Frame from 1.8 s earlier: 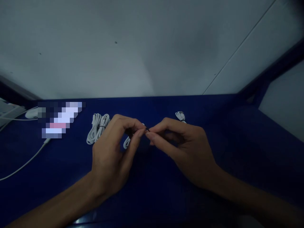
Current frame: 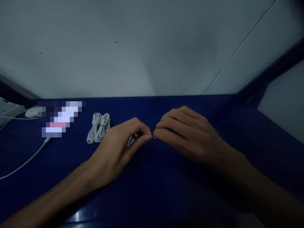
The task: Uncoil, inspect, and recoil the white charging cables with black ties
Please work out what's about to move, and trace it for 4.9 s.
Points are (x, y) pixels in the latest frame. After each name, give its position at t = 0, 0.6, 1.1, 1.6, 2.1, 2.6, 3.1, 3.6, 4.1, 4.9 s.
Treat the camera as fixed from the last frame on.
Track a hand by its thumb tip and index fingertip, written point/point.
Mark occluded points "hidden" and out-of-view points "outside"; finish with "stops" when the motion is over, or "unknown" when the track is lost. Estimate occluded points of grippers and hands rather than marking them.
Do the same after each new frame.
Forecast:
black twist tie: (153, 136) (152, 133) (151, 130) (149, 127) (151, 124) (152, 124) stops
left hand: (149, 136)/(150, 140) (150, 135)/(152, 138) (150, 131)/(150, 136) (150, 125)/(151, 133) (149, 123)/(153, 129) (151, 130)/(150, 127) (151, 130)/(149, 127) (152, 128)/(152, 128) (151, 125)/(153, 128) (150, 130)/(151, 129)
right hand: (159, 132)/(156, 140) (158, 129)/(154, 136) (160, 128)/(155, 136) (157, 124)/(154, 131) (158, 121)/(159, 127) (158, 122)/(158, 128) (158, 125)/(158, 131) (159, 122)/(157, 131) (157, 125)/(156, 132) (158, 127)/(158, 135)

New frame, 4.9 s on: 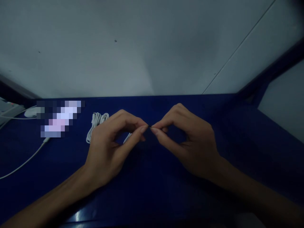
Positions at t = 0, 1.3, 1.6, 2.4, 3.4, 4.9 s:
black twist tie: (150, 127) (147, 129) (147, 128) (148, 127) (148, 126) (157, 138)
left hand: (148, 131)/(148, 130) (138, 130)/(143, 128) (137, 132)/(142, 128) (140, 134)/(149, 128) (143, 132)/(151, 130) (152, 144)/(158, 146)
right hand: (155, 127)/(155, 136) (145, 145)/(147, 133) (147, 142)/(148, 130) (149, 135)/(150, 128) (149, 131)/(147, 120) (155, 147)/(157, 137)

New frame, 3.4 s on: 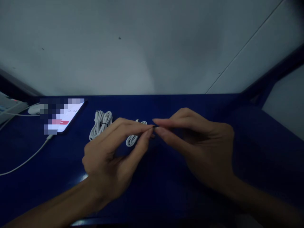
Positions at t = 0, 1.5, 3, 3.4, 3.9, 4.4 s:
black twist tie: (154, 126) (163, 139) (158, 135) (152, 128) (151, 126) (156, 129)
left hand: (149, 132)/(158, 131) (158, 144)/(164, 147) (156, 137)/(158, 144) (153, 129)/(153, 134) (153, 124)/(153, 132) (153, 134)/(157, 137)
right hand: (155, 131)/(155, 120) (161, 148)/(164, 137) (162, 134)/(162, 139) (159, 134)/(151, 139) (160, 133)/(153, 140) (163, 127)/(158, 133)

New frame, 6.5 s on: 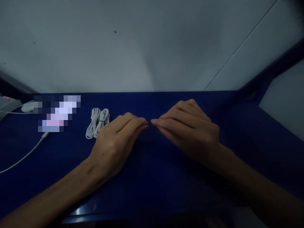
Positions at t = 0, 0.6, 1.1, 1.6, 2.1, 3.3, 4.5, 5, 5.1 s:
left hand: (145, 127)/(148, 124) (146, 126)/(150, 127) (147, 125)/(150, 123) (148, 125)/(150, 123) (146, 125)/(149, 123) (145, 125)/(148, 123) (146, 119)/(145, 120) stops
right hand: (157, 119)/(156, 127) (157, 120)/(160, 133) (156, 120)/(154, 127) (156, 121)/(154, 126) (156, 121)/(155, 126) (156, 121)/(153, 127) (150, 124)/(149, 125) (152, 120)/(149, 123) (152, 120)/(150, 123)

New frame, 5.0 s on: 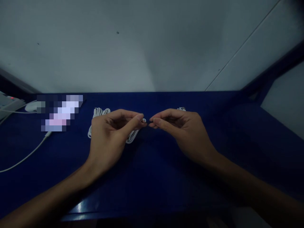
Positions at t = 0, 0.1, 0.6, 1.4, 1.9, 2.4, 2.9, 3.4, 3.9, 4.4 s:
coiled white USB charging cable: (135, 132) (135, 132) (136, 128) (140, 122) (143, 114) (146, 120) (144, 125) (145, 130) (152, 132) (149, 131)
left hand: (146, 117)/(145, 118) (146, 117)/(146, 119) (144, 129)/(133, 126) (142, 119)/(137, 122) (140, 107)/(141, 112) (147, 117)/(156, 123) (147, 120)/(145, 115) (149, 119)/(143, 117) (152, 123)/(150, 121) (150, 120)/(149, 117)
right hand: (152, 120)/(150, 122) (153, 119)/(150, 122) (159, 119)/(159, 126) (160, 114)/(155, 113) (153, 120)/(152, 116) (151, 122)/(157, 104) (151, 123)/(153, 114) (151, 122)/(147, 127) (151, 117)/(150, 129) (151, 128)/(148, 125)

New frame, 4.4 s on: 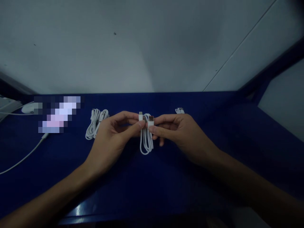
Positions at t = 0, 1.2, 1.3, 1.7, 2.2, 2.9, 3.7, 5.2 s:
right hand: (148, 130)/(146, 127) (149, 127)/(151, 131) (148, 127)/(151, 131) (148, 125)/(151, 131) (149, 123)/(152, 130) (149, 124)/(152, 129) (149, 124)/(152, 129) (150, 121)/(147, 123)

